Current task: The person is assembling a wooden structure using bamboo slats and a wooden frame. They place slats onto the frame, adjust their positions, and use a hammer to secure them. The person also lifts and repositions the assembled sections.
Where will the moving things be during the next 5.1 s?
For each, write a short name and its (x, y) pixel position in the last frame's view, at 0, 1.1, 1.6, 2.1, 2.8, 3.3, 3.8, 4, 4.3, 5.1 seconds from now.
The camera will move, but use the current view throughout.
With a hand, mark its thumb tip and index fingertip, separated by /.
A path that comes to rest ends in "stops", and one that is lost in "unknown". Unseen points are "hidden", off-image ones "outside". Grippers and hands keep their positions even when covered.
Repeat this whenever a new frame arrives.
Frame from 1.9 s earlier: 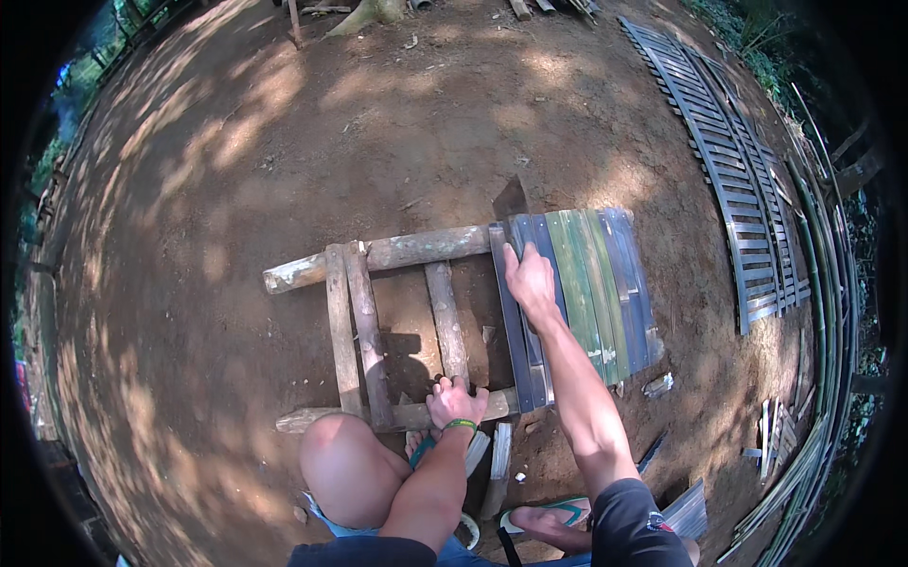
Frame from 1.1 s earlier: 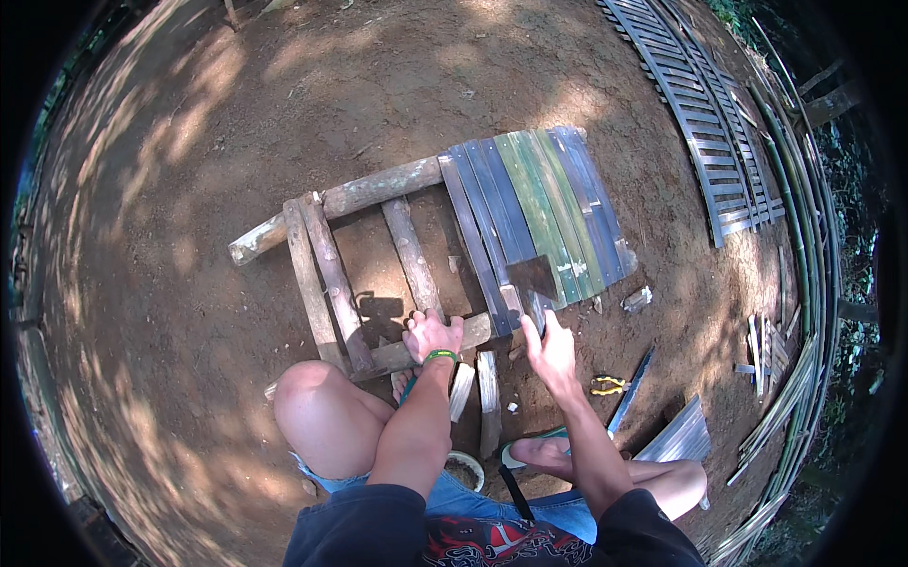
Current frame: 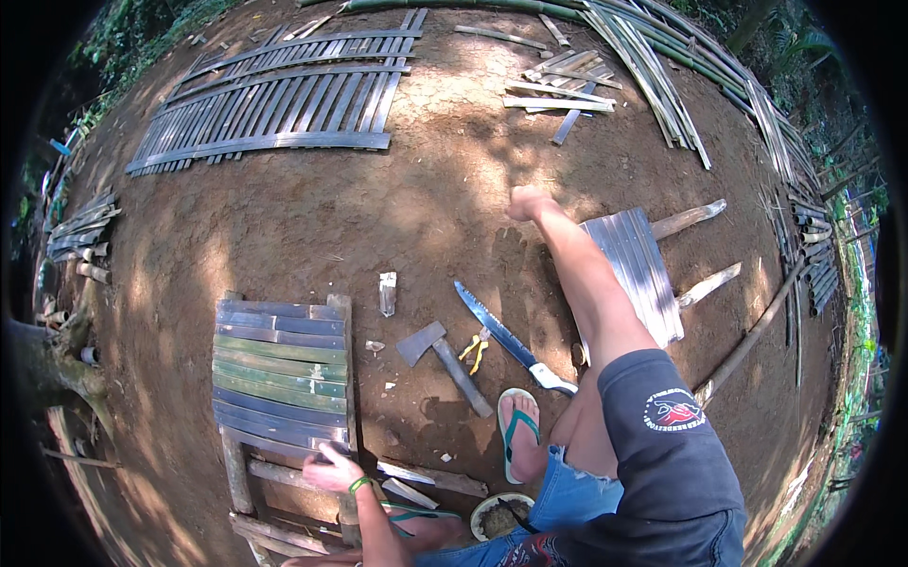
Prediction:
dark purple-grey bamboo slat: (573, 115) (573, 115) (581, 113) (566, 136) (547, 152) (351, 328) (342, 448) (319, 450) (299, 440) (299, 438)
left hand: (321, 445)/(313, 459) (515, 298)/(482, 254) (514, 301)/(482, 257) (515, 296)/(484, 247) (516, 281)/(489, 233) (321, 340)/(338, 325) (337, 457)/(331, 459) (318, 464)/(312, 460) (299, 454)/(294, 446) (294, 449)/(288, 446)
right hand: (510, 209)/(517, 203) (559, 88)/(595, 116) (563, 107)/(601, 117) (557, 119)/(571, 125) (533, 121)/(538, 121) (361, 366)/(352, 336) (401, 423)/(407, 410) (413, 401)/(416, 384) (422, 394)/(424, 374) (426, 392)/(428, 379)

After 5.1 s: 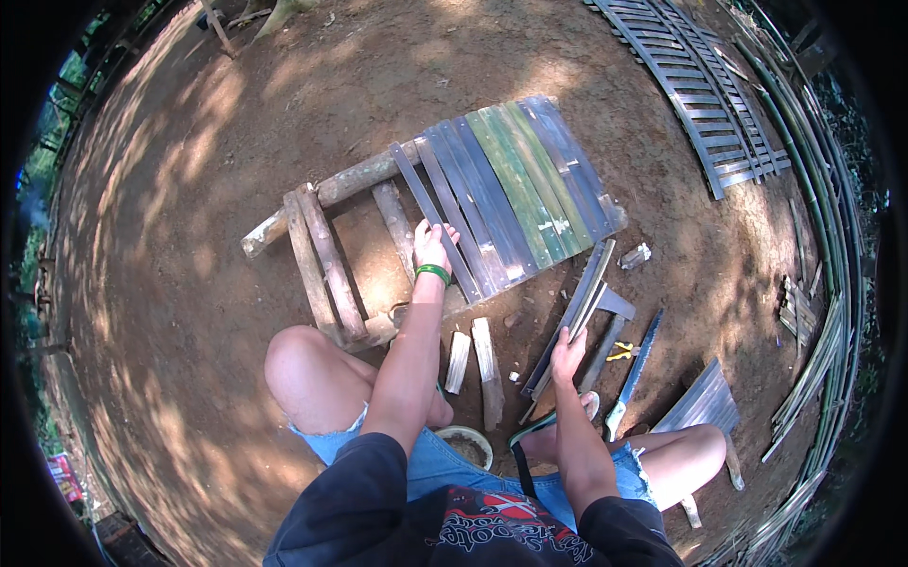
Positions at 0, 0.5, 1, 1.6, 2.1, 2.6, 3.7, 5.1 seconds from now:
hatchet with dark handle: (610, 332) (610, 332) (610, 332) (610, 332) (610, 332) (610, 332) (612, 328) (518, 316)
blue-grey bamboo slat: (576, 319) (563, 326) (545, 347) stops
pale bamboo slat: (582, 301) (563, 320) (530, 320) stops
left hand: (434, 224)/(429, 215) (441, 222)/(437, 213) (443, 219)/(436, 211) (459, 216)/(464, 215) (442, 217)/(437, 210) stops
right hand: (567, 328)/(576, 322) (563, 327)/(576, 319) (556, 335)/(574, 323) (522, 247)/(529, 217) (455, 260)/(466, 242) (462, 255)/(469, 241) (584, 371)/(608, 355) (515, 340)/(522, 337)

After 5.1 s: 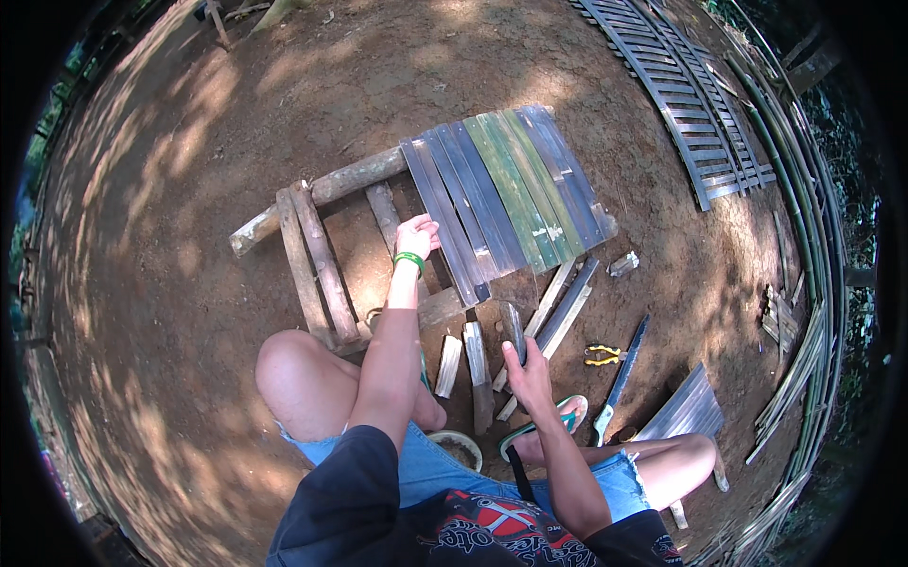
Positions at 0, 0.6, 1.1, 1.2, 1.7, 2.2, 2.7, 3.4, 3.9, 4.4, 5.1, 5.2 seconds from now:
hatchet with dark handle: (514, 320) (500, 321) (485, 320) (477, 314) (491, 311) (490, 316) (454, 158) (488, 198) (416, 110) (424, 122) (414, 148) (408, 138)
left hand: (435, 223)/(430, 215) (435, 223)/(429, 215) (439, 223)/(432, 215) (433, 225)/(427, 217) (434, 224)/(429, 217) (429, 227)/(425, 220) (439, 242)/(433, 251) (440, 222)/(438, 219) (409, 295)/(396, 301) (412, 307)/(405, 314) (420, 301)/(409, 302) (417, 304)/(407, 306)
right hand: (509, 344)/(515, 342) (495, 348)/(507, 340) (489, 343)/(502, 337) (483, 339)/(497, 334) (493, 338)/(502, 340) (489, 338)/(499, 337) (458, 195)/(467, 211) (480, 233)/(486, 243) (427, 150)/(442, 147) (429, 155)/(443, 160) (429, 171)/(448, 172) (423, 170)/(442, 174)

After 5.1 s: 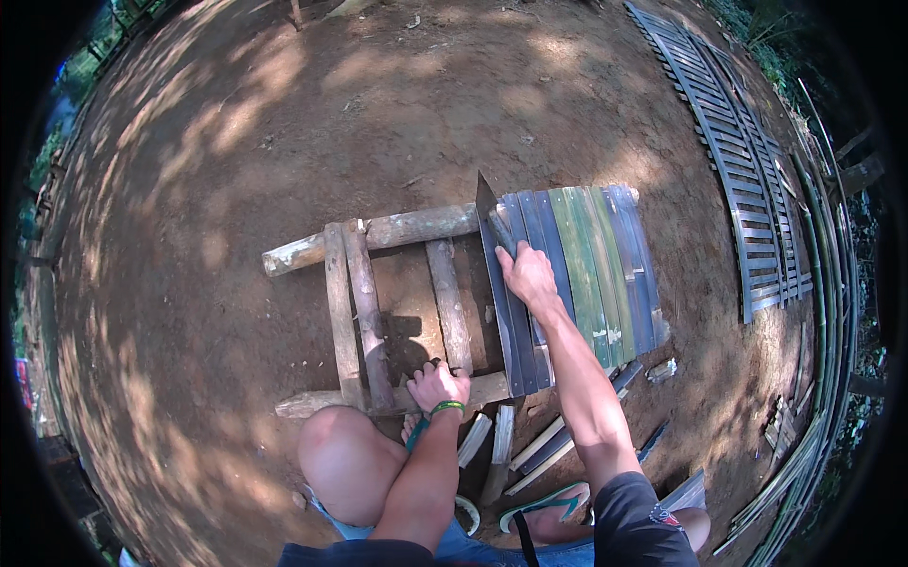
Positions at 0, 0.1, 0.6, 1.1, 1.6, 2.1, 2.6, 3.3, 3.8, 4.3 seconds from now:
hatchet with dark handle: (498, 224) (496, 213) (525, 201) (517, 213) (655, 394) (650, 428) stops
blue-grey bamboo slat: (548, 462) (548, 462) (548, 462) (548, 462) (548, 462) (548, 462) (561, 419) (470, 328) (487, 311) (483, 312)
left hand: (456, 374)/(444, 371) (453, 376)/(441, 374) (456, 375)/(444, 372) (459, 372)/(447, 370) (456, 366)/(441, 367) (452, 360)/(434, 361) (532, 359)/(526, 354) (454, 261)/(458, 265) (464, 247)/(470, 251) (464, 245)/(468, 246)
right hand: (503, 248)/(521, 251) (499, 248)/(515, 254) (517, 233)/(528, 244) (518, 241)/(532, 253) (635, 410)/(641, 415) (577, 428)/(588, 434) (565, 393)/(562, 382) (495, 403)/(498, 397) (501, 394)/(507, 385) (492, 397)/(503, 389)

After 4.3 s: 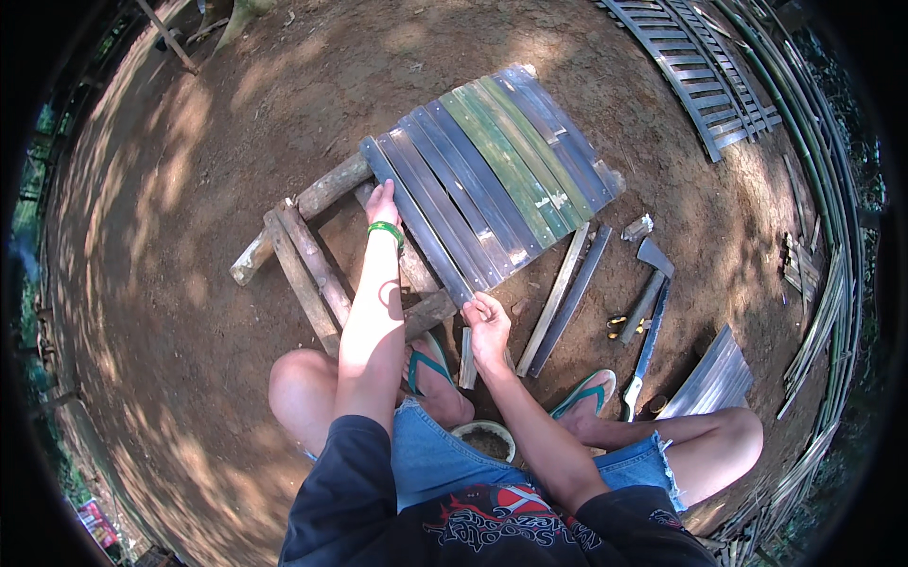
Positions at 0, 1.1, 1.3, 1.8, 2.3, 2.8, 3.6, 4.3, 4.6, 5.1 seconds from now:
hatchet with dark handle: (648, 288) (648, 288) (654, 279) (664, 267) (506, 313) (497, 313) (486, 308) (450, 203) (380, 121) (388, 134)
left hand: (388, 177)/(394, 177) (397, 191)/(397, 186) (396, 191)/(395, 187) (397, 191)/(397, 188) (398, 190)/(397, 186) (399, 189)/(394, 186) (397, 194)/(391, 194) (423, 287)/(409, 302) (422, 299)/(411, 308) (424, 298)/(414, 305)
right hand: (466, 304)/(475, 293) (603, 313)/(630, 310) (619, 300)/(642, 297) (650, 295)/(659, 299) (518, 350)/(532, 326) (500, 345)/(513, 325) (493, 344)/(503, 333) (457, 242)/(475, 230) (389, 163)/(406, 149) (393, 164)/(411, 159)

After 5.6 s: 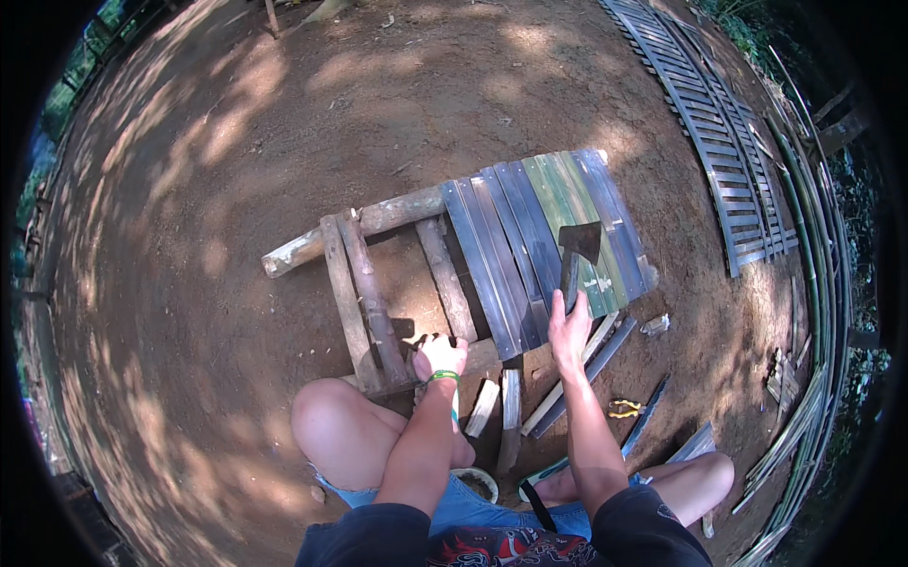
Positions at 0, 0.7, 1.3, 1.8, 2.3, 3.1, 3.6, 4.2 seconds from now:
hatchet with dark handle: (573, 262) (647, 377) (647, 377) (647, 377) (647, 377) (647, 377) (647, 377) (646, 368)
dark blue bamboo slat: (593, 369) (590, 375) (490, 305) (454, 281) (462, 277) (451, 274) (459, 274) (449, 273)
left hand: (459, 338)/(445, 344) (459, 332)/(442, 338) (496, 278)/(496, 279) (438, 247)/(443, 246) (449, 243)/(450, 237) (440, 241)/(442, 239) stops
right hand: (560, 294)/(573, 289) (586, 378)/(592, 382) (508, 336)/(513, 324) (492, 362)/(500, 356) (489, 358)/(491, 354) (491, 356)/(492, 351) (492, 356)/(493, 352) (617, 397)/(645, 390)

